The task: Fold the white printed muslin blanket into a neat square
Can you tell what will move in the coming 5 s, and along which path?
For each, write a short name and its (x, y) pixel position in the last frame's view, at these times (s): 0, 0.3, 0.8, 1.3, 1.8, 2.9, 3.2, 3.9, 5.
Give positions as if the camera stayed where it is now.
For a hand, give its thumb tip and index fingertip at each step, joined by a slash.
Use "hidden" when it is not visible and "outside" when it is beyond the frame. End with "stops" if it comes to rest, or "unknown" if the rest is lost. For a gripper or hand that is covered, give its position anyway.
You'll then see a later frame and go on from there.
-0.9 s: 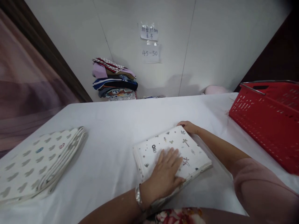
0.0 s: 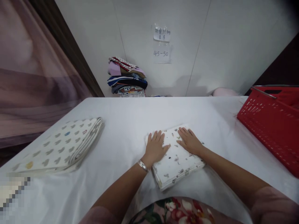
white printed muslin blanket: (174, 156) (175, 156) (176, 152) (163, 139) (159, 138) (157, 136) (156, 144) (156, 144) (156, 146)
left hand: (168, 145)/(164, 134) (169, 145)/(165, 134) (163, 136)/(159, 129) (146, 133)/(142, 132) (141, 133)/(136, 132) (155, 167)/(164, 156) (134, 175)/(149, 163) (147, 172)/(150, 162) (154, 161)/(153, 163)
right hand: (178, 141)/(177, 131) (180, 141)/(179, 131) (182, 133)/(178, 124) (167, 122)/(164, 114) (182, 125)/(181, 123) (185, 131)/(183, 131) (192, 145)/(189, 143) (183, 144)/(186, 147) (171, 155)/(166, 154)

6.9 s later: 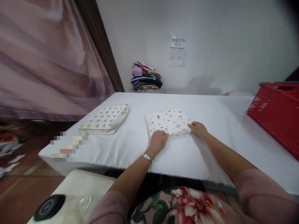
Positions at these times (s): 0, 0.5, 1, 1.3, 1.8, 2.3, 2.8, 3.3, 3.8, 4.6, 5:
left hand: (167, 137)/(168, 137) (164, 145)/(167, 144) (150, 133)/(150, 132) (152, 134)/(151, 133) (144, 121)/(146, 118) (145, 118)/(149, 116) (144, 117)/(148, 115) (143, 118)/(147, 114) (144, 117)/(148, 115) (155, 116)/(157, 115) (156, 119)/(156, 115)
right hand: (188, 124)/(190, 127) (170, 125)/(168, 121) (157, 128)/(155, 124) (151, 125)/(150, 121) (151, 126)/(150, 122) (149, 130)/(146, 124) (149, 130)/(146, 125) (149, 129)/(146, 125) (147, 136)/(145, 127) (144, 135)/(143, 127) (156, 155)/(152, 142)

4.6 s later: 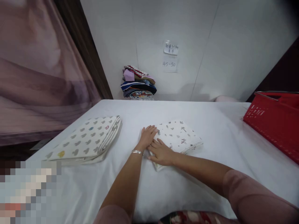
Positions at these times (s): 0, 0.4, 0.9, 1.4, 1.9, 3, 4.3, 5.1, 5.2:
white printed muslin blanket: (174, 140) (174, 141) (171, 140) (175, 140) (178, 144) (175, 146) (177, 145) (179, 147) (181, 150)
left hand: (156, 130)/(158, 128) (158, 133)/(158, 128) (175, 161)/(175, 148) (175, 161)/(175, 149) (176, 167)/(176, 155) (206, 168)/(200, 148) (173, 137)/(166, 129) (150, 155)/(151, 154) (151, 161)/(153, 161)
right hand: (147, 160)/(144, 146) (169, 190)/(160, 170) (200, 135)/(201, 140) unknown

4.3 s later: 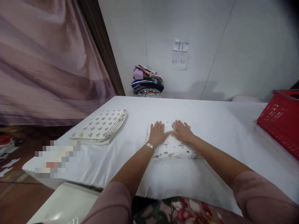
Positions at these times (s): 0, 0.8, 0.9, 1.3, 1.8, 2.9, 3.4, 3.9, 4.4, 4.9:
white printed muslin blanket: (173, 141) (173, 142) (173, 144) (173, 147) stops
left hand: (169, 132)/(164, 125) (145, 145)/(147, 144) (145, 150)/(147, 150) (147, 156)/(148, 158) (146, 156)/(148, 158) (147, 158)/(149, 158) (147, 158)/(149, 157) (147, 158)/(148, 160) (148, 159)/(150, 160) (146, 159)/(147, 157)
right hand: (172, 132)/(174, 125) (171, 144)/(168, 139) (164, 149)/(162, 146) (153, 156)/(152, 155) (151, 157)/(152, 157) (152, 157)/(152, 156) (153, 155)/(153, 157) (152, 155)/(154, 158) (152, 157)/(154, 157) (153, 158)/(155, 158)

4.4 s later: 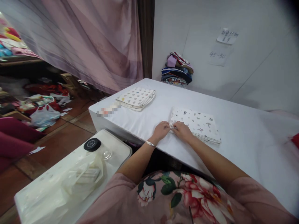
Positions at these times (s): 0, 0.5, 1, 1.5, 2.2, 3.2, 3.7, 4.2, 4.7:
left hand: (169, 128)/(171, 130) (167, 128)/(169, 127) (167, 127)/(169, 126) (170, 125)/(169, 126) (179, 119)/(179, 115) (180, 118)/(178, 114) (179, 118)/(178, 114) (177, 112)/(172, 108) (178, 108)/(172, 110)
right hand: (172, 128)/(173, 129) (173, 129)/(174, 130) (173, 130)/(173, 132) (177, 135)/(173, 130) (185, 139)/(183, 129) (225, 136)/(222, 132) (214, 132)/(213, 134) (212, 124)/(215, 124) (206, 114)/(209, 117)

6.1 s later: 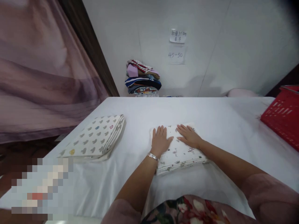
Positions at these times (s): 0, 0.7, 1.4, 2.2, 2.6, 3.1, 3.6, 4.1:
left hand: (172, 137)/(166, 128) (172, 137)/(166, 128) (170, 137)/(164, 128) (160, 141)/(152, 134) (162, 155)/(153, 145) (204, 169)/(202, 157) (208, 163)/(209, 157) (208, 162)/(208, 156)
right hand: (179, 138)/(175, 129) (188, 149)/(188, 138) (188, 148)/(187, 138) (203, 143)/(203, 139) (200, 146)/(204, 148) (218, 154)/(213, 151) (218, 163)/(212, 153) (219, 162)/(216, 152)

